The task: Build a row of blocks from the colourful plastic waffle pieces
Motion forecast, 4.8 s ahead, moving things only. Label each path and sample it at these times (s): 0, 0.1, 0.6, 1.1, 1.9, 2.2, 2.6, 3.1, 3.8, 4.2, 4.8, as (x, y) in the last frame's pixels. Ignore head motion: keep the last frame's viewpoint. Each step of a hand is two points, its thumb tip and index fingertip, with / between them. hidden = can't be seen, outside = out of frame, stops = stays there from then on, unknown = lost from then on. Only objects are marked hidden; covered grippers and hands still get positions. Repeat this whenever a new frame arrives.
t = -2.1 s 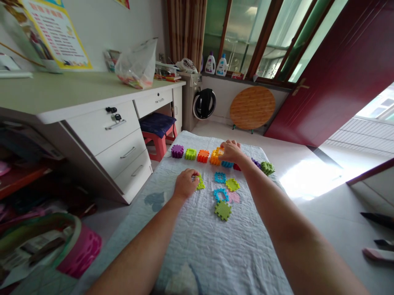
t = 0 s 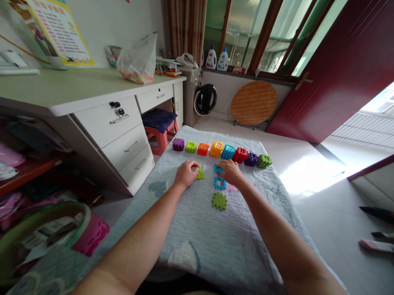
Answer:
blue lattice waffle piece: (218, 169) (217, 167) (218, 171) (218, 171) (218, 171) (218, 171) (218, 171) (218, 171) (218, 170) (218, 170) (229, 147)
blue open-frame waffle piece: (220, 183) (220, 183) (220, 183) (220, 183) (220, 183) (220, 183) (220, 183) (220, 183) (221, 168) (219, 169) (230, 146)
right hand: (221, 173)/(216, 169) (220, 170)/(217, 168) (219, 166)/(219, 163) (217, 150)/(216, 139) (216, 148)/(216, 137) (216, 149)/(216, 137) (215, 149)/(216, 136) (220, 173)/(218, 169) (220, 175)/(217, 164) (219, 177)/(216, 168) (230, 151)/(230, 143)

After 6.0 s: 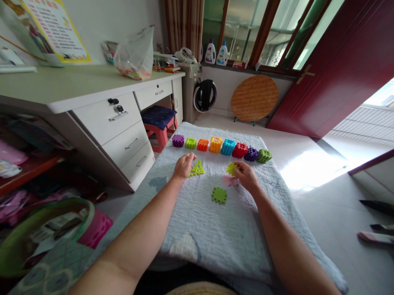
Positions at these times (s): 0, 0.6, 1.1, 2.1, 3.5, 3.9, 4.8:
lime square waffle piece: (232, 169) (231, 172) (207, 152) (190, 139) hidden hidden hidden
olive green square waffle piece: (219, 195) (219, 195) (219, 195) (219, 195) (265, 152) stops
left hand: (192, 153)/(196, 159) (196, 162)/(197, 160) (195, 163)/(198, 161) (195, 163)/(198, 161) (196, 164)/(198, 162) (197, 164)/(197, 161) (200, 172)/(203, 165)
right hand: (235, 169)/(232, 164) (229, 177)/(230, 168) (206, 158)/(206, 148) (195, 141)/(195, 134) (266, 158)/(263, 148) (264, 157)/(263, 145) (216, 182)/(211, 179)

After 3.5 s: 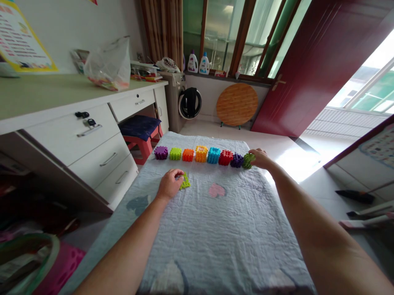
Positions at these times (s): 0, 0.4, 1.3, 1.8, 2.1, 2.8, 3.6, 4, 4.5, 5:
lime triangular waffle piece: (184, 180) (184, 181) (185, 183) (185, 184) (186, 175) (181, 180) (185, 191) (185, 191) (172, 160) (178, 148)
lime triangular waffle piece: (185, 185) (185, 185) (185, 185) (185, 185) (185, 185) (185, 185) (189, 195) (189, 195) (173, 162) (179, 150)
left hand: (181, 177)/(183, 175) (182, 178)/(183, 174) (185, 187)/(188, 178) (180, 186)/(189, 179) (184, 178)/(190, 173) (180, 185)/(180, 177) (182, 198)/(190, 191) (182, 197)/(187, 193) (172, 166)/(173, 160) (176, 152)/(176, 149)
right hand: (252, 163)/(248, 153) (249, 163)/(247, 151) (203, 195)/(198, 192) (195, 204)/(190, 198) (196, 204)/(191, 198) (197, 203)/(194, 198) (202, 197)/(198, 195) (202, 196)/(199, 195) (209, 194)/(204, 194) (208, 193)/(204, 193)

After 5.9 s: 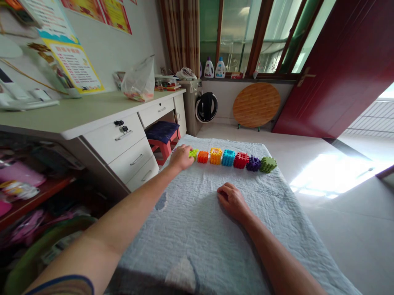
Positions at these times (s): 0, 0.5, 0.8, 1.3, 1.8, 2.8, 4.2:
purple waffle piece stack: (177, 155) (177, 155) (177, 155) (177, 155) (181, 155) (194, 172) hidden
left hand: (192, 158)/(193, 152) (204, 189)/(206, 186) (201, 187)/(205, 185) (200, 186)/(204, 185) (186, 161)/(187, 150) (196, 184)/(199, 163) (210, 166)/(207, 150)
right hand: (221, 195)/(217, 195) (226, 193)/(222, 193) (225, 192)/(222, 193) (226, 193)/(222, 193) (225, 193)/(222, 193) (226, 192)/(223, 193) (236, 184)/(233, 179)

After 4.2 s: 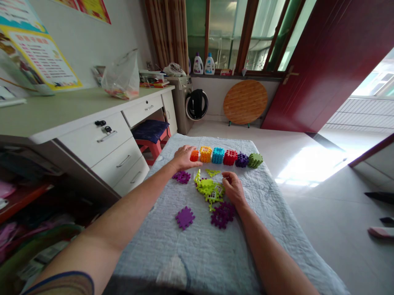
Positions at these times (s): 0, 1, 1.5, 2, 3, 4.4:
orange waffle piece stack: (194, 155) (199, 173) stops
yellow waffle piece stack: (206, 155) (207, 154) (203, 156) (202, 197) (200, 213) (200, 213)
blue waffle piece stack: (218, 156) (218, 156) (218, 156) (218, 156) (218, 157) (187, 183)
dark violet waffle piece stack: (242, 161) (242, 161) (242, 161) (242, 161) (242, 161) (232, 169)
olive green waffle piece stack: (255, 161) (255, 161) (255, 161) (245, 166) (213, 186) (210, 200)
left hand: (199, 165)/(197, 149) (210, 157)/(208, 143) (201, 165)/(204, 154) (196, 204)/(204, 176) (214, 163)/(215, 154) (193, 223)/(189, 185)
right hand: (225, 181)/(222, 176) (225, 181)/(222, 176) (252, 166)/(255, 161) unknown

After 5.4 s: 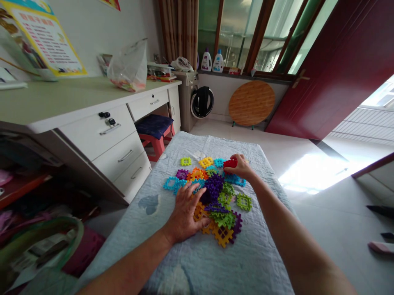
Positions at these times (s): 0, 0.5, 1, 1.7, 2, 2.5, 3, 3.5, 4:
yellow waffle piece stack: (208, 221) (208, 221) (208, 221) (219, 233) (220, 213) (209, 202) stops
red waffle piece stack: (230, 164) (221, 174) (206, 189) (215, 191) (226, 184) (221, 180) (220, 188) stops
dark violet waffle piece stack: (214, 190) (214, 190) (214, 190) (222, 211) hidden hidden hidden hidden hidden
olive green waffle piece stack: (225, 206) (225, 206) (225, 206) (234, 229) (237, 226) stops
left hand: (209, 220)/(205, 190) (210, 221)/(197, 184) (204, 208)/(195, 184) (214, 224)/(204, 180) (223, 208)/(212, 168) (204, 186)/(200, 171) (214, 167)/(211, 160) (223, 174)/(225, 161) (214, 170)/(214, 167)
right hand: (225, 169)/(230, 160) (215, 179)/(218, 166) (218, 195)/(224, 173) (217, 196)/(226, 170) (224, 192)/(224, 174) (235, 180)/(236, 173) (241, 185)/(239, 172) (241, 182)/(240, 175) (240, 181)/(239, 175)

